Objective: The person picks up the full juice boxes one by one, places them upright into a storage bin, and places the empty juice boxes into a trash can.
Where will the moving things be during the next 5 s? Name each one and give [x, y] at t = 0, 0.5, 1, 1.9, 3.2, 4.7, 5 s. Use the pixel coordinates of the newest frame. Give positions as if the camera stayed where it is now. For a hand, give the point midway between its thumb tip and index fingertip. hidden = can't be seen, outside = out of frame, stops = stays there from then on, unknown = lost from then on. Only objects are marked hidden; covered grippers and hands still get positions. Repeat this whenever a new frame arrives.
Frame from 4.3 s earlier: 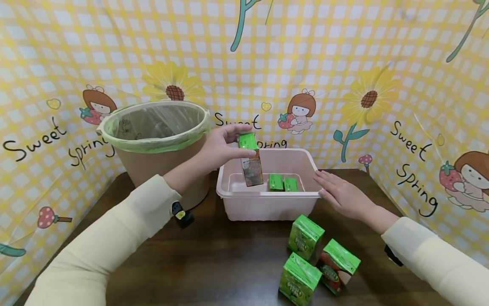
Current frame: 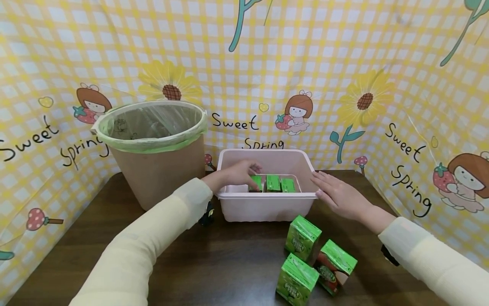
left hand: [253, 177] [249, 171] [245, 165] [217, 147] [136, 142] [123, 146] [123, 146]
right hand: [304, 185] [304, 184] [304, 182] [316, 188] [329, 223] [323, 255] [323, 255]

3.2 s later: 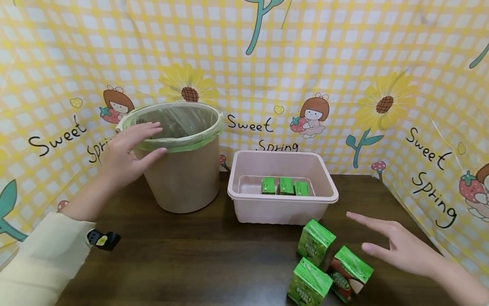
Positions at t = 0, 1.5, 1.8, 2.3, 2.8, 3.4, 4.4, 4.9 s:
red juice box with green top: [350, 273] [349, 273] [347, 273] [350, 272] [355, 265] [362, 246] [355, 206] [326, 187]
left hand: [158, 142] [145, 145] stops
right hand: [344, 227] [337, 260] [336, 259] [337, 259] [344, 253] [351, 233] [345, 195] [317, 175]

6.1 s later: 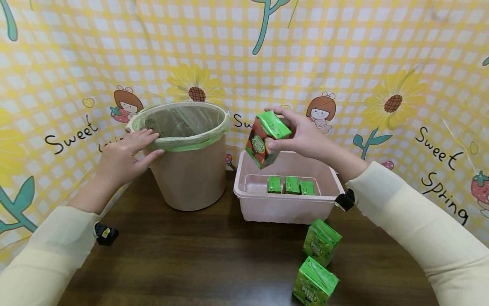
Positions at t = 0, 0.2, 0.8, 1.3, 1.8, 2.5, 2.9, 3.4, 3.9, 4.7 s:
red juice box with green top: [267, 139] [255, 130] [230, 103] [212, 94] [203, 100] [194, 111] [190, 117] [189, 119] hidden hidden
right hand: [257, 128] [245, 118] [221, 90] [203, 80] [190, 88] [183, 104] [179, 110] [177, 115] [180, 111] [190, 104]

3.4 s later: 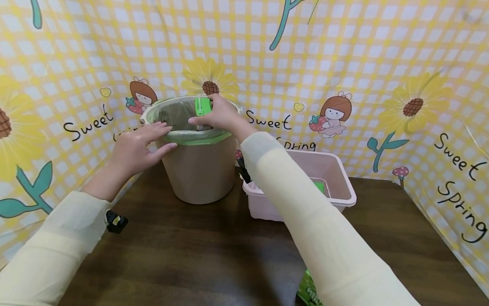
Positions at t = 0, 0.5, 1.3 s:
right hand: [191, 110] [194, 106] [205, 99]

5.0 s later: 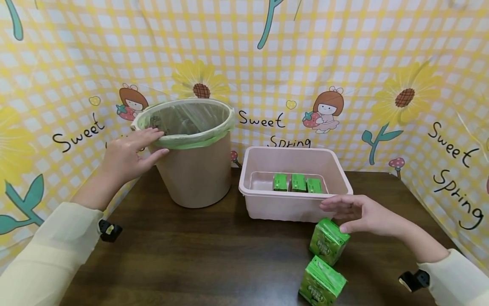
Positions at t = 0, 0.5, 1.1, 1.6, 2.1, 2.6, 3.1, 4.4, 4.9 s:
green juice box: [329, 241] [329, 241] [330, 241] [329, 241] [329, 241] [330, 240] [331, 234] [284, 168] [253, 140]
right hand: [321, 214] [322, 222] [321, 227] [320, 228] [319, 228] [320, 228] [323, 221] [274, 153] [244, 124]

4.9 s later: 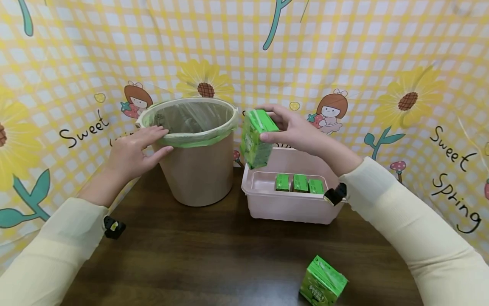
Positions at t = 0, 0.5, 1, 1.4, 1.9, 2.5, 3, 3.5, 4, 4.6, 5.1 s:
green juice box: [258, 139] [233, 113] [211, 90] [204, 100] [204, 108] [204, 112] [205, 114] hidden hidden hidden hidden
right hand: [249, 123] [223, 96] [204, 77] [194, 88] [193, 98] [195, 104] [194, 110] [193, 108] [203, 112] [248, 137] [279, 167]

